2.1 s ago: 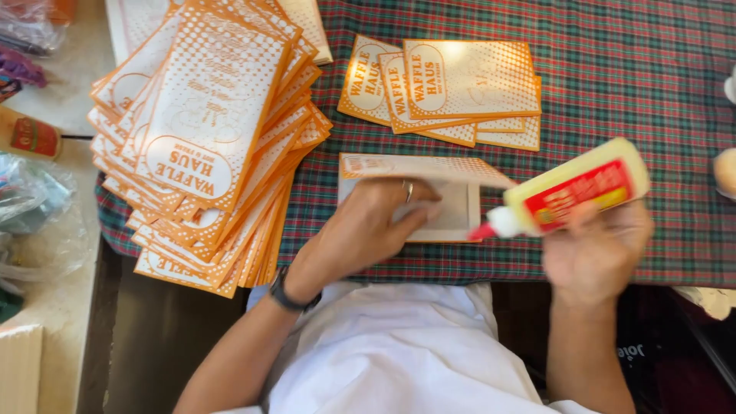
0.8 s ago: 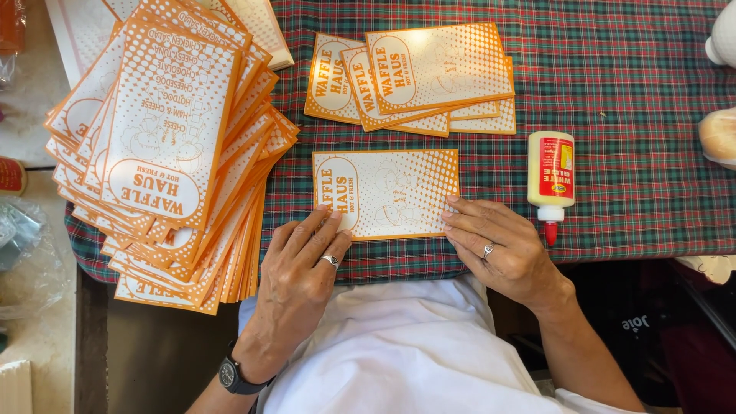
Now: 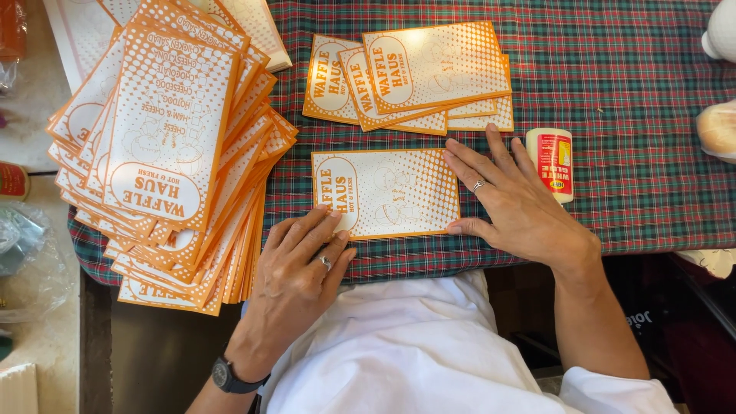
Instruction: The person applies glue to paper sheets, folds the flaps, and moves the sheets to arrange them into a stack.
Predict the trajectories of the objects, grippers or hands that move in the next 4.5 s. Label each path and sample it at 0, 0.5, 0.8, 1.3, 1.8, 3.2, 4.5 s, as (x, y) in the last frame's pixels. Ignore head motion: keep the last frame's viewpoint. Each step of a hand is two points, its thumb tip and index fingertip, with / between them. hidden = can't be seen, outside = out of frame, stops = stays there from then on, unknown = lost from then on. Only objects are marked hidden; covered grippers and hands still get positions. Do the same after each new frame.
white glue bottle with red label: (553, 167) (553, 167) (553, 167) (553, 167) (553, 167) (553, 167) (530, 150)
orange and white Waffle Haus paper sheet: (386, 193) (379, 188) (380, 192) (384, 199) (374, 227) (160, 125) (160, 125)
orange and white Waffle Haus paper sheet: (437, 68) (437, 68) (437, 68) (437, 68) (421, 93) (393, 184) (387, 171)
left hand: (352, 247)/(348, 236) (417, 176)/(418, 178) (327, 176)/(311, 147) (420, 261)/(351, 162) (331, 228)/(354, 206) (474, 260)/(467, 249) (452, 227)/(423, 142)
right hand: (454, 229)/(444, 153) (447, 226)/(439, 152) (450, 228)/(441, 151) (455, 180)/(452, 125) (478, 130)/(443, 118) (473, 190)/(445, 155) (526, 158)/(562, 137)

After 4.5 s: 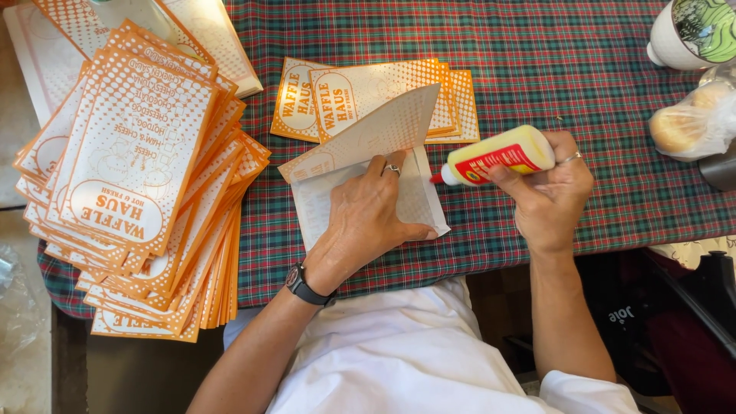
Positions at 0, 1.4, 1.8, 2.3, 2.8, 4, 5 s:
white glue bottle with red label: (497, 158) (511, 200) (430, 223) (381, 230) (503, 188) (494, 177) (494, 177)
orange and white Waffle Haus paper sheet: (366, 184) (364, 189) (364, 189) (363, 192) (354, 199) stops
left hand: (431, 234)/(398, 155) (417, 224)/(402, 152) (400, 185)/(399, 166) (391, 164)/(387, 199) (387, 264)/(378, 267) (310, 249)/(322, 245) (395, 211)/(398, 204)
right hand: (495, 165)/(526, 143) (507, 210)/(534, 185) (438, 233)/(462, 209) (400, 241)/(424, 206) (510, 170)/(532, 142) (422, 240)/(414, 244) (427, 242)/(413, 170)

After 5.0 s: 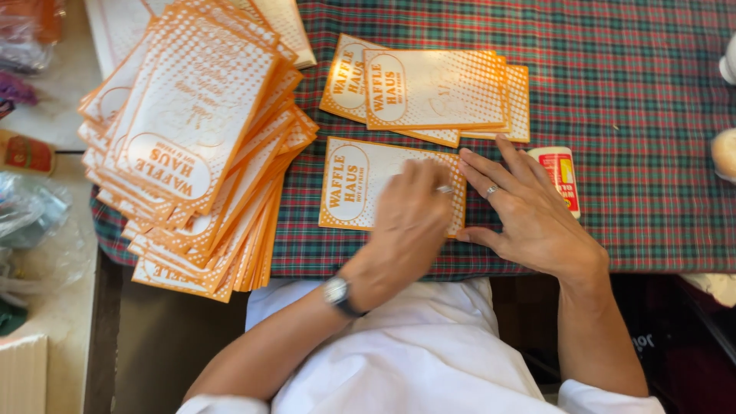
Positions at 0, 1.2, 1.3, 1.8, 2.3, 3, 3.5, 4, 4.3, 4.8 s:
white glue bottle with red label: (560, 179) (560, 179) (560, 179) (560, 179) (557, 176) (618, 155) (555, 169) (548, 163) (546, 126) (548, 197)
orange and white Waffle Haus paper sheet: (393, 187) (402, 189) (406, 196) (243, 117) (193, 112) stops
orange and white Waffle Haus paper sheet: (434, 89) (434, 89) (434, 89) (436, 102) (410, 177) (410, 181) (412, 170) (400, 179) stops
left hand: (434, 202)/(438, 196) (434, 280)/(405, 178) (423, 298)/(421, 204) (207, 137)/(172, 93) (401, 211)/(405, 177) (416, 197)/(402, 192) (436, 163)/(423, 153) (433, 189)/(429, 178) (444, 206)/(430, 163) (448, 245)/(430, 165)
right hand: (462, 238)/(458, 164) (468, 232)/(466, 164) (479, 182)/(484, 149) (503, 143)/(473, 134) (542, 169)/(528, 156) (618, 167)/(650, 146) (540, 185)/(576, 155) (534, 172)/(568, 154) (526, 135)/(563, 122) (537, 212)/(566, 188)

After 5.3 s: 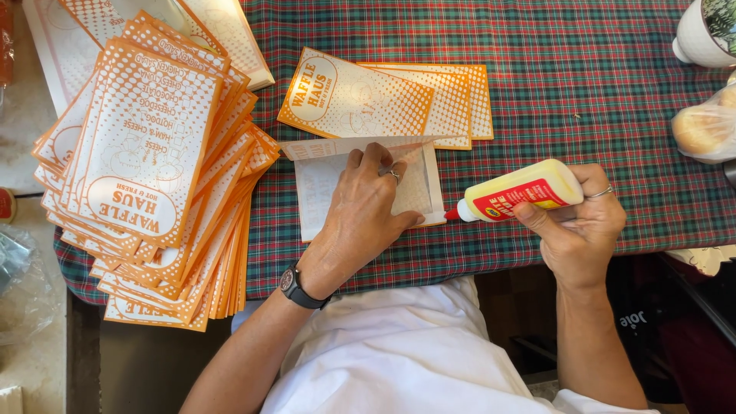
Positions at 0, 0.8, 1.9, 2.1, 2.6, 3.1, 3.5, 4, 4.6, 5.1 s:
white glue bottle with red label: (520, 193) (379, 218) (524, 154) (536, 151) stops
orange and white Waffle Haus paper sheet: (368, 182) (362, 153) (365, 155) (373, 163) (384, 184) (377, 187) stops
left hand: (419, 221)/(400, 172) (384, 162)/(383, 176) (401, 204)/(400, 187) (419, 232)/(420, 213) (339, 262)/(343, 253) (321, 240)/(339, 225) (317, 239)/(336, 228) (327, 239)/(339, 230) (339, 245)/(339, 232) (337, 249)/(336, 227)
right hand: (519, 203)/(547, 180) (386, 230)/(409, 205) (512, 143)/(514, 110) (507, 144)/(498, 116) (498, 186)/(495, 179) (441, 227)/(438, 217) (438, 225)/(437, 216) (441, 218)/(435, 218) (440, 217)/(435, 219) (442, 217)/(438, 202)

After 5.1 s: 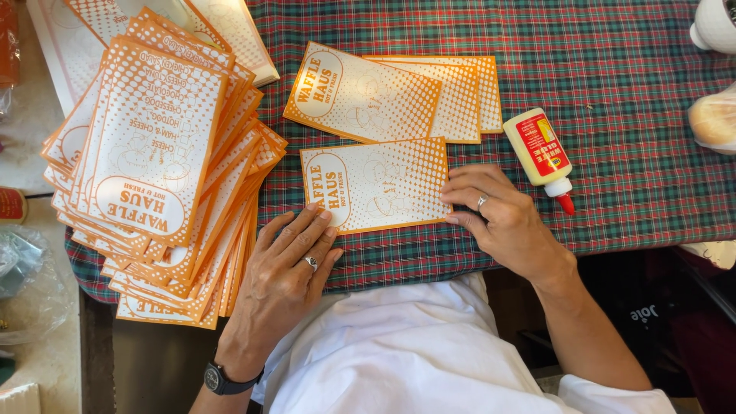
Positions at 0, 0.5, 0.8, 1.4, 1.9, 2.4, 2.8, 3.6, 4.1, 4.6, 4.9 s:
white glue bottle with red label: (539, 151) (539, 151) (539, 151) (539, 151) (539, 151) (539, 151) (539, 151) (534, 140) (549, 142) (496, 155) (489, 146)
orange and white Waffle Haus paper sheet: (376, 186) (378, 187) (373, 186) (373, 186) (374, 180) (335, 212) (165, 121) (155, 138) stops
orange and white Waffle Haus paper sheet: (363, 97) (363, 97) (363, 97) (363, 97) (363, 97) (365, 94) (372, 152) (364, 187) (367, 191) (353, 195) (355, 174)
left hand: (339, 248)/(339, 226) (348, 244)/(337, 231) (413, 179)/(417, 165) (321, 181)/(294, 150) (423, 273)/(390, 177) (283, 225)/(296, 214) (158, 140)/(144, 110) (389, 224)/(378, 230) (380, 194)/(352, 214) (391, 206)/(417, 201) (395, 192)/(385, 192)
right hand: (445, 215)/(441, 200) (452, 221)/(430, 144) (448, 218)/(426, 147) (449, 223)/(426, 141) (453, 234)/(428, 149) (416, 158)/(403, 116) (444, 180)/(425, 171) (538, 159)/(542, 144) (544, 155)/(559, 132) (489, 170)/(510, 138) (477, 161)/(499, 134)

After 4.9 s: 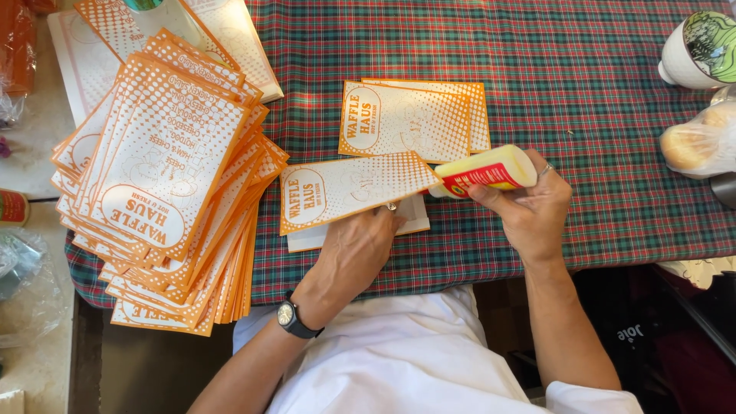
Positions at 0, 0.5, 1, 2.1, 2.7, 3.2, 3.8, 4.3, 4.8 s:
white glue bottle with red label: (483, 174) (471, 150) (501, 178) (508, 180) (507, 185) (507, 185) (507, 185) (505, 186) (514, 174)
orange and white Waffle Haus paper sheet: (357, 195) (351, 179) (355, 194) (352, 191) (355, 195) stops
left hand: (395, 214)/(385, 214) (399, 217)/(389, 164) (400, 207)/(389, 159) (402, 219)/(390, 162) (402, 210)/(391, 164) (410, 239)/(389, 167) (410, 242)/(389, 167) (408, 235)/(390, 166) (406, 236)/(389, 176)
right hand: (472, 187)/(492, 163) (460, 162)/(482, 142) (491, 189)/(509, 159) (512, 167)/(515, 132) (433, 226)/(429, 216) (436, 233)/(431, 227) (437, 219)/(432, 209) (494, 183)/(516, 150) (511, 186)/(530, 155)

